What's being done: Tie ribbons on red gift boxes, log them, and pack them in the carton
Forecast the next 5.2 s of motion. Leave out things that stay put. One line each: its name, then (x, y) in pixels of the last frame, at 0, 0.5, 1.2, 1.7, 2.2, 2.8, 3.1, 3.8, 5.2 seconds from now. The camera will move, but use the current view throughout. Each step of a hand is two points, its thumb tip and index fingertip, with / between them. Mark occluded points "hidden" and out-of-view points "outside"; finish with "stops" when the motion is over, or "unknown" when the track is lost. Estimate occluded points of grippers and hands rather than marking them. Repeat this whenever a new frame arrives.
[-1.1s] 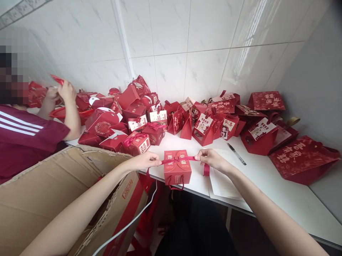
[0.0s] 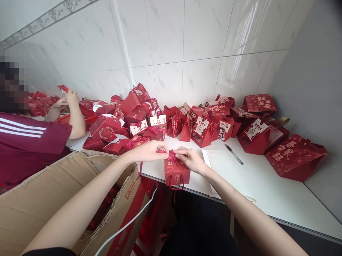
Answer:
left hand: (169, 156)/(167, 157) (173, 157)/(170, 154) (173, 144)/(176, 148) (172, 160)/(173, 159) (176, 156)/(175, 156) (177, 154)/(174, 157) (178, 155)/(173, 158) (173, 163)/(169, 167) (172, 169)/(180, 164)
right hand: (175, 156)/(168, 155) (175, 155)/(175, 150) (174, 156)/(180, 152) (176, 154)/(179, 154) (177, 154)/(179, 155) (181, 154)/(178, 156) (178, 162)/(178, 162) (196, 162)/(190, 166) (187, 152)/(195, 166)

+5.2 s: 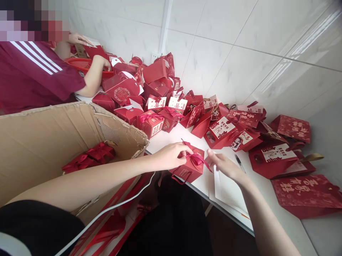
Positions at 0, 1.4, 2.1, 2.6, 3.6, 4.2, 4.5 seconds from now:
left hand: (184, 158)/(194, 156) (191, 150)/(182, 156) (183, 154)/(176, 154) (194, 156)/(193, 156) (189, 153)/(188, 156) (187, 153)/(188, 155) (186, 153)/(186, 155)
right hand: (205, 147)/(206, 164) (204, 158)/(207, 166) (209, 161)/(206, 166) (205, 151)/(203, 154) (189, 140)/(192, 138) (182, 137)/(181, 139) (183, 142)/(179, 142)

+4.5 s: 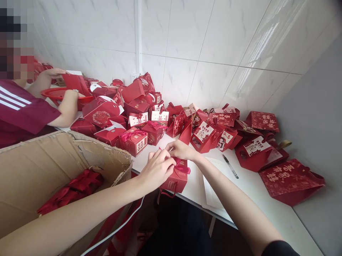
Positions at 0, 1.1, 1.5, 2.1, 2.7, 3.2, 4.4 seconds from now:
red gift box with gold lettering, ribbon and cord handle: (176, 176) (175, 173) (178, 172) (180, 172) (185, 172) (185, 170) (184, 174)
left hand: (171, 165)/(173, 167) (171, 160)/(168, 169) (175, 161)/(168, 166) (174, 161)/(165, 165) (190, 176)/(179, 148) (178, 153)/(178, 150) (182, 164)/(183, 165)
right hand: (168, 155)/(164, 156) (180, 167)/(191, 177) (191, 164)/(196, 175) (194, 166)/(201, 176) (204, 158)/(204, 168) (189, 183)/(184, 190) (178, 179)/(173, 178)

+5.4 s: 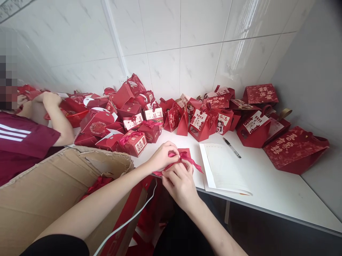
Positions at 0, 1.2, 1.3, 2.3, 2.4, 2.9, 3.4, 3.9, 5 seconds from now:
red gift box with gold lettering, ribbon and cord handle: (179, 164) (181, 165) (181, 166) (181, 165) (180, 165) (180, 166) (196, 156) (233, 160) (219, 163)
left hand: (178, 157)/(179, 159) (168, 151)/(167, 156) (169, 150)/(167, 156) (168, 149)/(166, 154) (168, 149)/(166, 154) (174, 158)/(171, 159) (171, 140)/(169, 142) (231, 211)/(240, 218) (197, 194)/(191, 116)
right hand: (165, 173)/(163, 179) (187, 150)/(190, 156) (187, 151)/(190, 156) (188, 149)/(194, 159) (189, 149)/(195, 159) (182, 170)/(186, 145) (197, 174)/(224, 142) (218, 187)/(307, 165) (220, 184)/(264, 134)

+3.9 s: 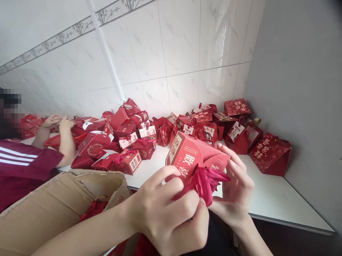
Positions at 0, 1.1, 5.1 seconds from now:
red gift box with gold lettering, ribbon and cord handle: (197, 165) (190, 169) hidden
left hand: (194, 204)/(199, 208) (176, 197)/(169, 134) (134, 153)/(129, 152)
right hand: (193, 190)/(232, 162) (193, 187)/(217, 143) (191, 188)/(189, 187)

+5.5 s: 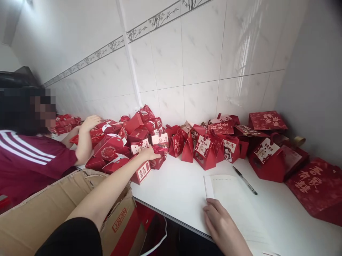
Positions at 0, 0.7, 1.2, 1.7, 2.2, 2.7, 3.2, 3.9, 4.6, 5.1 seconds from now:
dark red gift box with pink ribbon bow: (158, 156) (176, 194) (177, 191) (180, 194) (180, 193) (179, 197) (180, 198) (179, 197) (184, 195) (184, 191)
left hand: (162, 156)/(153, 147) (170, 200)/(175, 171) (171, 181)/(175, 179) (173, 182)/(173, 181) (171, 182)/(174, 181) (177, 185)/(180, 186) (179, 188)/(179, 188) (173, 179)/(169, 186) (174, 183)/(170, 188) (174, 178)/(174, 180)
right hand: (207, 213)/(203, 216) (213, 210)/(208, 211) (183, 190)/(188, 201) (191, 186)/(193, 191) (171, 204)/(166, 203) (177, 219)/(176, 206) (186, 182)/(194, 195) (188, 180)/(198, 196) (198, 181)/(202, 195) (186, 201)/(198, 171)

